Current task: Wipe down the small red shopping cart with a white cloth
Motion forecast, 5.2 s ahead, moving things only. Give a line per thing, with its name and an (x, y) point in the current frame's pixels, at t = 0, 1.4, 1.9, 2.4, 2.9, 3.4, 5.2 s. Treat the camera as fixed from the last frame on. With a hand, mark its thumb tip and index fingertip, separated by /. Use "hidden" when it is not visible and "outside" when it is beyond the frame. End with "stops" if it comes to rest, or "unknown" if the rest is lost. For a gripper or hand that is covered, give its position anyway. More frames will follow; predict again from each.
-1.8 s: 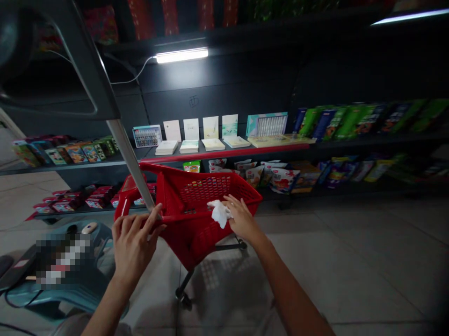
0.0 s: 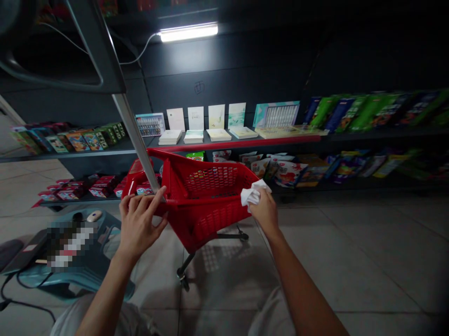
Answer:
small red shopping cart: (200, 196) (201, 192) (198, 189) (200, 183) (201, 181) stops
white cloth: (253, 193) (262, 191) (207, 214) (190, 218) (251, 198) (200, 216) (195, 224)
left hand: (165, 213)/(165, 187) (170, 206)/(171, 191) (171, 204)/(170, 191) (170, 199)/(169, 186) (169, 197)/(170, 185) (170, 193)/(171, 181) (172, 190)/(173, 179)
right hand: (252, 200)/(252, 192) (259, 196)/(261, 190) (205, 210)/(203, 210) (195, 222)/(194, 218) (247, 200)/(249, 195) (191, 217)/(192, 218) (196, 220)/(199, 218)

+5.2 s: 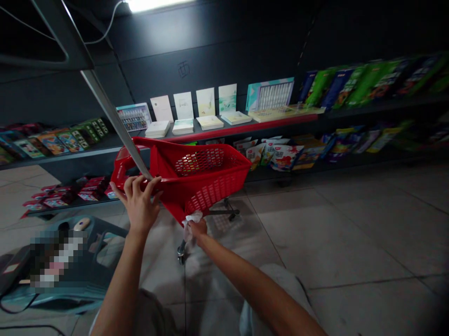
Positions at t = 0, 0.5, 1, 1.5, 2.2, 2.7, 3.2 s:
small red shopping cart: (188, 177) (190, 178) (188, 178) (185, 180) (179, 179) (177, 177) (175, 181)
white cloth: (192, 222) (205, 215) (210, 204) (217, 189) (227, 186) (220, 200) (231, 210)
left hand: (160, 191)/(160, 179) (160, 193)/(160, 179) (159, 193)/(158, 181) (146, 195)/(146, 182) (179, 200)/(181, 180) (187, 197)/(187, 179) (184, 200)/(187, 183)
right hand: (193, 218)/(196, 215) (204, 210)/(206, 208) unknown

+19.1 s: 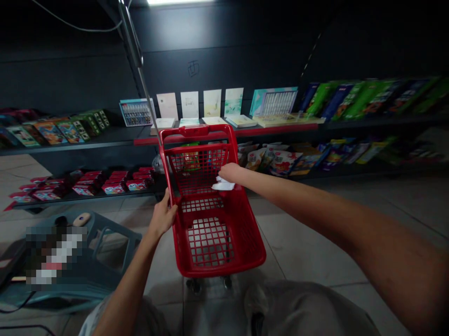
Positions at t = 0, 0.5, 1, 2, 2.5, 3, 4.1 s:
small red shopping cart: (209, 207) (204, 207) (205, 206) (207, 184) (206, 187) (204, 188) (201, 189)
white cloth: (223, 184) (225, 234) (227, 190) (236, 203) (196, 238) (242, 191) (209, 222)
left hand: (174, 205)/(172, 187) (171, 196)/(164, 196) (254, 269)/(242, 238) (208, 233)/(204, 236) (194, 231)/(189, 241) (195, 222)/(192, 229) (186, 222)/(182, 233)
right hand: (224, 180)/(224, 180) (210, 204)/(213, 198) (230, 189)/(229, 186) (232, 211)/(231, 198) (202, 250)/(192, 241) (233, 202)/(233, 194) (203, 232)/(204, 221)

